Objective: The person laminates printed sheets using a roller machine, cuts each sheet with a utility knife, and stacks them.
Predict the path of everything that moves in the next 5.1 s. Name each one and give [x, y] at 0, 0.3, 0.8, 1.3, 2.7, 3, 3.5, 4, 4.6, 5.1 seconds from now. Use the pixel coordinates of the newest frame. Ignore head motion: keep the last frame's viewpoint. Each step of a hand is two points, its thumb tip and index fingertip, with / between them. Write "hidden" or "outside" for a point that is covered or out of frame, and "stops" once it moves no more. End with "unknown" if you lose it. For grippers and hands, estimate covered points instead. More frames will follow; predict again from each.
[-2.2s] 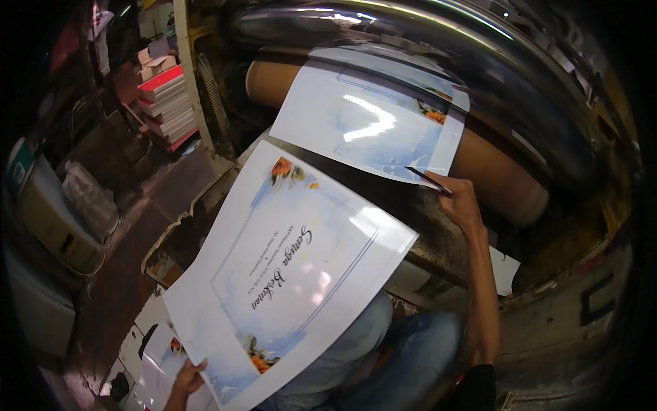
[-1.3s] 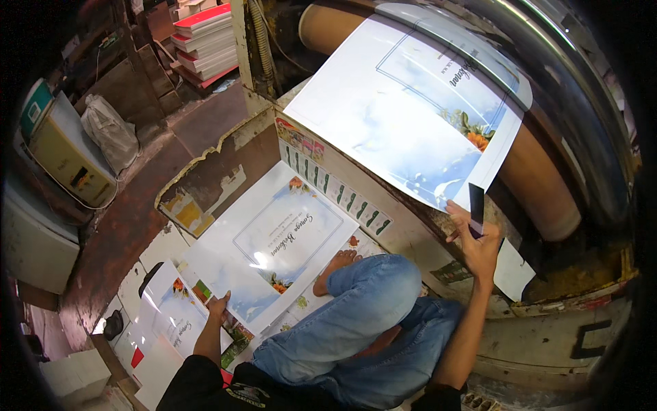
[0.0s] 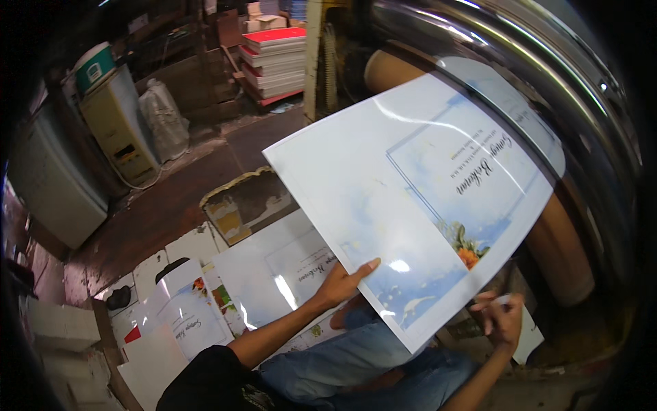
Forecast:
purple utility knife: [501, 301] [528, 295] [518, 293] [512, 288] [526, 214] [513, 222] [519, 267] [497, 276] [472, 300] [506, 272]
laminated floral printed sheet: [416, 200] [405, 162] [292, 183] [405, 197] [549, 125] [348, 246] [300, 277] [299, 266] [346, 256] [346, 256]
laminated floral printed sheet: hidden hidden hidden hidden [493, 131] [482, 134] [474, 160] [458, 168] [450, 189] [420, 203]
left hand: [376, 262]/[376, 255] [372, 270]/[372, 261] [345, 290]/[346, 280] [327, 298]/[327, 288] [278, 311]/[277, 296] [233, 302]/[232, 289] [235, 310]/[230, 311] [245, 300]/[234, 298] [345, 285]/[347, 271] [364, 259]/[359, 245]
right hand: [492, 305]/[485, 301] [546, 280]/[535, 273] [535, 278]/[524, 272] [529, 272]/[519, 271] [530, 218]/[526, 190] [517, 225]/[516, 207] [505, 251]/[506, 245] [483, 264]/[487, 256] [454, 307]/[452, 297] [507, 260]/[496, 258]

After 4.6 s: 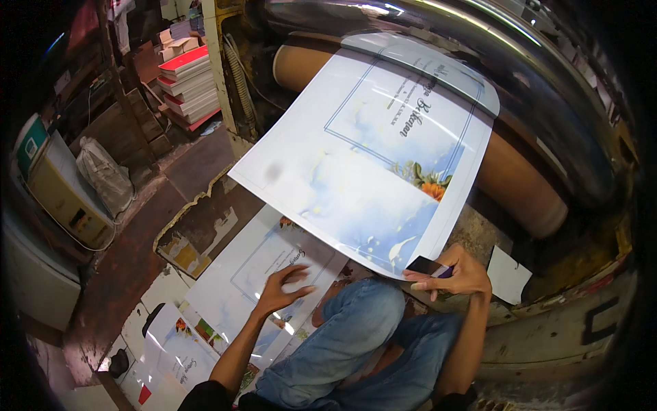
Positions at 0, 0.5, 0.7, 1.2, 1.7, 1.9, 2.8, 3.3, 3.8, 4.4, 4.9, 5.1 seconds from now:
purple utility knife: [439, 271] [471, 226] [478, 223] [470, 205] [435, 214] [414, 234] [457, 218] [445, 238] [425, 250] [416, 251] [494, 124] [493, 112]
laminated floral printed sheet: [370, 154] [348, 178] [339, 184] [332, 206] [291, 245] [254, 267] [248, 291] [261, 272] [254, 276] [232, 232] [232, 232] hidden
laminated floral printed sheet: hidden hidden hidden [397, 79] [397, 79] [356, 151] [387, 115] [379, 121] [375, 100] [373, 116] [357, 157] [351, 165]
left hand: [302, 286]/[300, 270] [303, 258]/[296, 243] [289, 276]/[281, 262] [263, 312]/[260, 296] [213, 344]/[216, 332] [176, 351]/[181, 339] [198, 345]/[195, 338] [228, 322]/[222, 318] [237, 322]/[223, 316] [310, 238]/[293, 225] [285, 275]/[277, 259] [277, 288]/[273, 276]
right hand: [419, 285]/[415, 274] [468, 213]/[455, 214] [494, 205]/[477, 202] [478, 186]/[469, 183] [436, 200]/[430, 204] [415, 231]/[420, 212] [456, 222]/[443, 196] [448, 242]/[435, 223] [416, 263]/[410, 249] [430, 264]/[411, 246] [495, 112]/[488, 115] [493, 100]/[487, 106]

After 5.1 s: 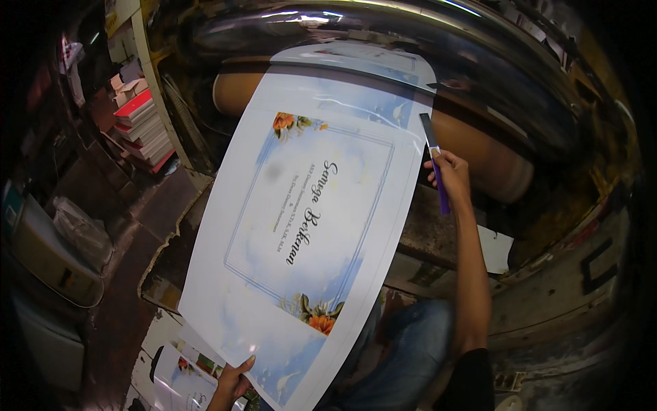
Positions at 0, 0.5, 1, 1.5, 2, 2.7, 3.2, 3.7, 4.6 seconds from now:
purple utility knife: [436, 164] [413, 287] [398, 282] [383, 331] [377, 348] [399, 321] [449, 136] [455, 127] [413, 282]
laminated floral printed sheet: [293, 245] [261, 326] [235, 334] [237, 331] [242, 325] [208, 330] [208, 330] hidden hidden
laminated floral printed sheet: [347, 98] [292, 230] [308, 238] [269, 301] [285, 286] [311, 213] [316, 206] [309, 225] [228, 345]
laminated floral printed sheet: hidden hidden hidden hidden hidden hidden [361, 75] [361, 81] [315, 205]
left hand: [252, 360]/[248, 345] [226, 410]/[225, 396] [200, 395]/[195, 387] [220, 378]/[216, 375] [237, 360]/[224, 358] [273, 316]/[263, 308] [265, 332]/[256, 319] [253, 355]/[250, 344] [199, 394]/[197, 392]
right hand: [436, 153]/[431, 156] [391, 271]/[391, 269] [371, 281]/[377, 278] [356, 336]/[360, 333] [351, 353]/[349, 353] [404, 332]/[397, 329] [449, 123]/[444, 129] [437, 110]/[433, 125] [383, 284]/[390, 279]

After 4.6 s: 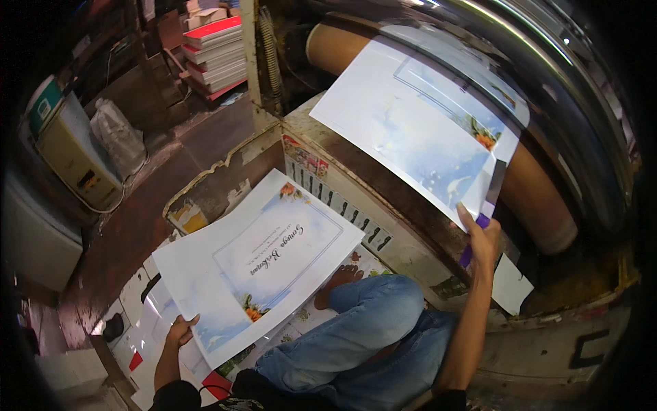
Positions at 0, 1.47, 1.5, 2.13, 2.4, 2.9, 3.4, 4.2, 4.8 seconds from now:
purple utility knife: [485, 214] [406, 309] [401, 308] [509, 155] [502, 151] [487, 162] [493, 192] [460, 227] [439, 235]
laminated floral printed sheet: [257, 267] [269, 221] [269, 221] [269, 221] hidden hidden hidden hidden hidden
laminated floral printed sheet: [421, 123] [389, 172] [382, 171] [368, 177] [363, 179] [338, 219] [272, 256] [279, 249] [283, 215]
laminated floral printed sheet: hidden hidden hidden [441, 69] [441, 69] [431, 94] [427, 108] [414, 133] [414, 126]
left hand: [199, 317]/[196, 316] [327, 242]/[320, 230] [323, 244]/[316, 230] [290, 271]/[286, 255] [278, 277]/[277, 260] [253, 310]/[251, 295] [209, 310]/[205, 303] [241, 297]/[235, 301] [336, 223]/[340, 210]
right hand: [462, 207]/[463, 211] [380, 311]/[376, 321] [380, 318]/[377, 326] [514, 141]/[508, 144] [504, 137]/[500, 141] [493, 157]/[486, 140] [474, 179]/[474, 175] [443, 230]/[445, 214] [438, 249]/[432, 244]

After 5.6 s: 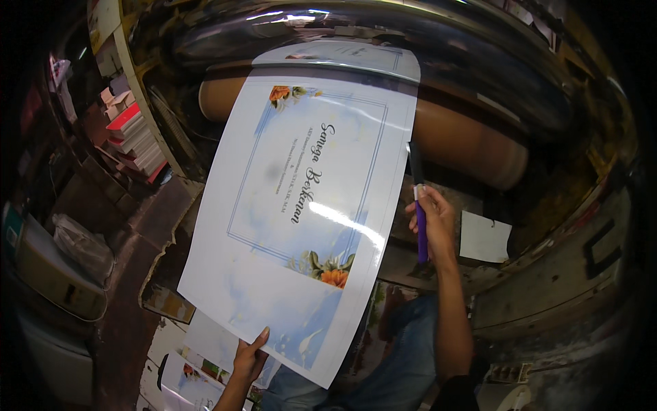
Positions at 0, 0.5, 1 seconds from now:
purple utility knife: [420, 201] [428, 199] [408, 242]
laminated floral printed sheet: [296, 221] [298, 268] [286, 297]
laminated floral printed sheet: hidden [342, 135] [340, 172]
left hand: [264, 333]/[259, 318] [266, 374]/[261, 362] [255, 393]/[249, 381]
right hand: [420, 191]/[411, 192] [427, 190]/[423, 187] [412, 236]/[400, 220]

